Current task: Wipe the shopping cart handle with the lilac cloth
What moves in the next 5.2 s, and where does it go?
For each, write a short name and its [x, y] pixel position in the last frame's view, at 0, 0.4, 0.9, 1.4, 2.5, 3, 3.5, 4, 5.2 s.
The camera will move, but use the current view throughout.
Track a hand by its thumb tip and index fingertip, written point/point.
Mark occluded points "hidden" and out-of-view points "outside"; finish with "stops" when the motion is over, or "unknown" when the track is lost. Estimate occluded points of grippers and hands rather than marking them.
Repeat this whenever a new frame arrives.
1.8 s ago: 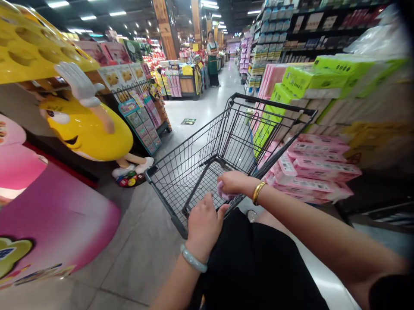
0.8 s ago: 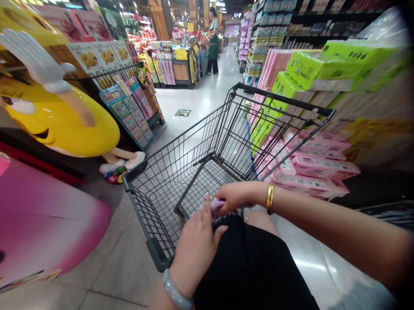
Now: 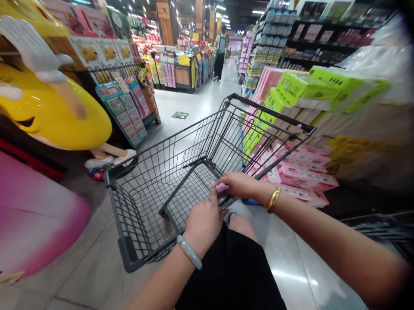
black wire shopping cart: [197, 168] [202, 169] [207, 168] [236, 160] [262, 161] [258, 170] [253, 168] [243, 163] [223, 170]
lilac cloth: [222, 188] [234, 179] [259, 169] [288, 158] hidden hidden hidden [256, 180] [234, 194]
left hand: [223, 210]/[213, 184] [229, 207]/[220, 183] [247, 190]/[244, 181] [265, 173]/[275, 159] [272, 180]/[285, 172] [257, 189]/[272, 180] [248, 189]/[268, 179] [251, 180]/[266, 167] [230, 186]/[233, 176]
right hand: [223, 192]/[223, 192] [235, 180]/[235, 180] [261, 179]/[253, 173] [282, 166]/[285, 158] unknown

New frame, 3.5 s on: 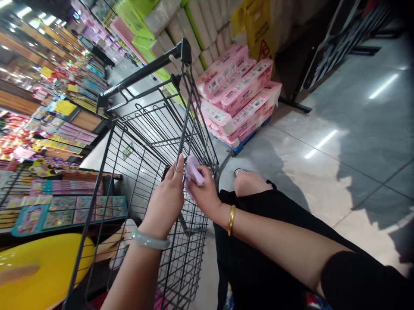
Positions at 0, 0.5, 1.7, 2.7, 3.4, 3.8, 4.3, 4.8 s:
black wire shopping cart: [154, 168] [147, 171] [145, 194] hidden [139, 240] [127, 253] [136, 244] [135, 248]
lilac cloth: hidden [183, 164] [188, 189] [192, 202] [192, 236] [191, 247] [187, 240] [195, 222]
left hand: [179, 184]/[182, 156] [178, 169]/[176, 143] [169, 197]/[166, 182] unknown

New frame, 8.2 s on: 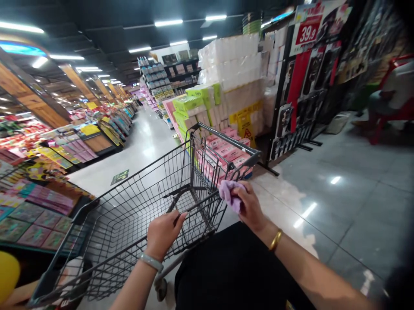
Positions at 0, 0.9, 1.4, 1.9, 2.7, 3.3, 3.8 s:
black wire shopping cart: [155, 211] [182, 182] [187, 183] [204, 179] [166, 210] [158, 221] [159, 214]
lilac cloth: [230, 193] [246, 179] [247, 178] [252, 178] [280, 181] [247, 218] hidden
left hand: [184, 214]/[175, 225] [236, 173]/[235, 176] [239, 179]/[234, 177] [243, 191]/[236, 192] [242, 198]/[234, 199] [224, 209]/[223, 211] [198, 218]/[202, 219]
right hand: [232, 199]/[230, 195] [245, 179]/[243, 173] [244, 183]/[244, 175] [249, 186]/[253, 180] [272, 191]/[274, 192] [246, 217]/[248, 216] unknown

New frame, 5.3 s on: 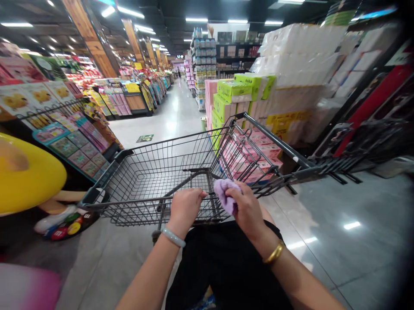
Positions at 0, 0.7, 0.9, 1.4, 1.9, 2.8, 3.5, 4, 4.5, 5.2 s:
black wire shopping cart: [188, 177] [181, 179] [180, 178] [172, 182] [159, 189] [158, 186] [165, 181] [168, 180] stops
lilac cloth: [226, 194] [214, 192] [214, 190] [210, 188] [199, 185] [196, 178] [189, 186] [192, 185] [182, 197] [177, 198]
left hand: [203, 192]/[201, 200] [204, 191]/[202, 198] [203, 191]/[201, 198] [200, 192]/[199, 198] [179, 194]/[178, 189] [181, 192]/[179, 197] [182, 199]/[183, 202] [182, 203]/[180, 209] [165, 220]/[163, 230] [166, 216]/[165, 225]
right hand: [228, 201]/[222, 194] [219, 197]/[213, 191] [217, 195]/[212, 190] [212, 191]/[209, 188] [202, 187]/[198, 186] [201, 179]/[196, 179] [194, 187]/[190, 186] [191, 193]/[188, 190] [183, 200]/[180, 197] [179, 199]/[176, 198]

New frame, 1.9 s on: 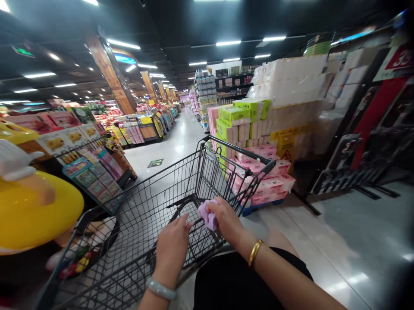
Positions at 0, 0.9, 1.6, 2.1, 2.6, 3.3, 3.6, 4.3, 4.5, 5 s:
black wire shopping cart: [169, 220] [168, 216] [175, 210] [178, 209] [180, 211] [179, 210] [176, 207] [174, 204] stops
lilac cloth: [208, 214] [204, 205] [198, 214] [202, 213] [192, 227] [187, 229] [186, 225] [193, 207] [193, 203] [207, 220]
left hand: [188, 224]/[188, 218] [191, 221]/[189, 227] [192, 229]/[193, 232] [192, 234]/[191, 241] [176, 254]/[173, 266] [177, 250]/[176, 260] [176, 247]/[176, 254] [195, 231]/[188, 232] [191, 248]/[186, 242] [202, 241]/[198, 228]
right hand: [212, 216]/[207, 214] [210, 207]/[205, 207] [203, 215]/[199, 214] [201, 223]/[197, 219] [193, 230]/[190, 227] [189, 229]/[186, 228] [188, 225]/[184, 223] [195, 206]/[192, 206] [196, 207]/[193, 207] [205, 223]/[208, 221]

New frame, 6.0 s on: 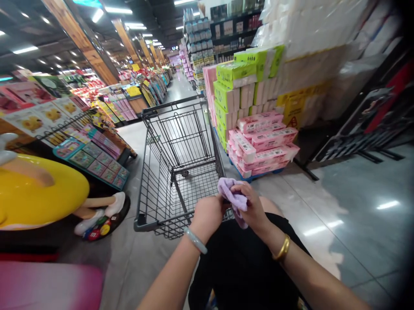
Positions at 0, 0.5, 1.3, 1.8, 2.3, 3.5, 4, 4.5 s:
black wire shopping cart: [182, 172] [189, 171] [202, 156] [206, 148] [201, 150] [201, 153] [202, 156] [208, 158]
lilac cloth: [232, 196] [248, 205] [241, 175] [236, 163] [235, 168] [231, 168] [229, 163] [229, 163]
left hand: [229, 204]/[224, 202] [235, 201]/[227, 196] [242, 164]/[238, 162] [237, 162]/[234, 161] [233, 168]/[227, 162] [233, 185]/[226, 174] [236, 195]/[224, 183] [238, 189]/[223, 178]
right hand: [235, 197]/[233, 193] [248, 198]/[247, 192] [243, 181]/[241, 172] [236, 170]/[235, 162] [234, 169]/[234, 165] [232, 173]/[230, 163] stops

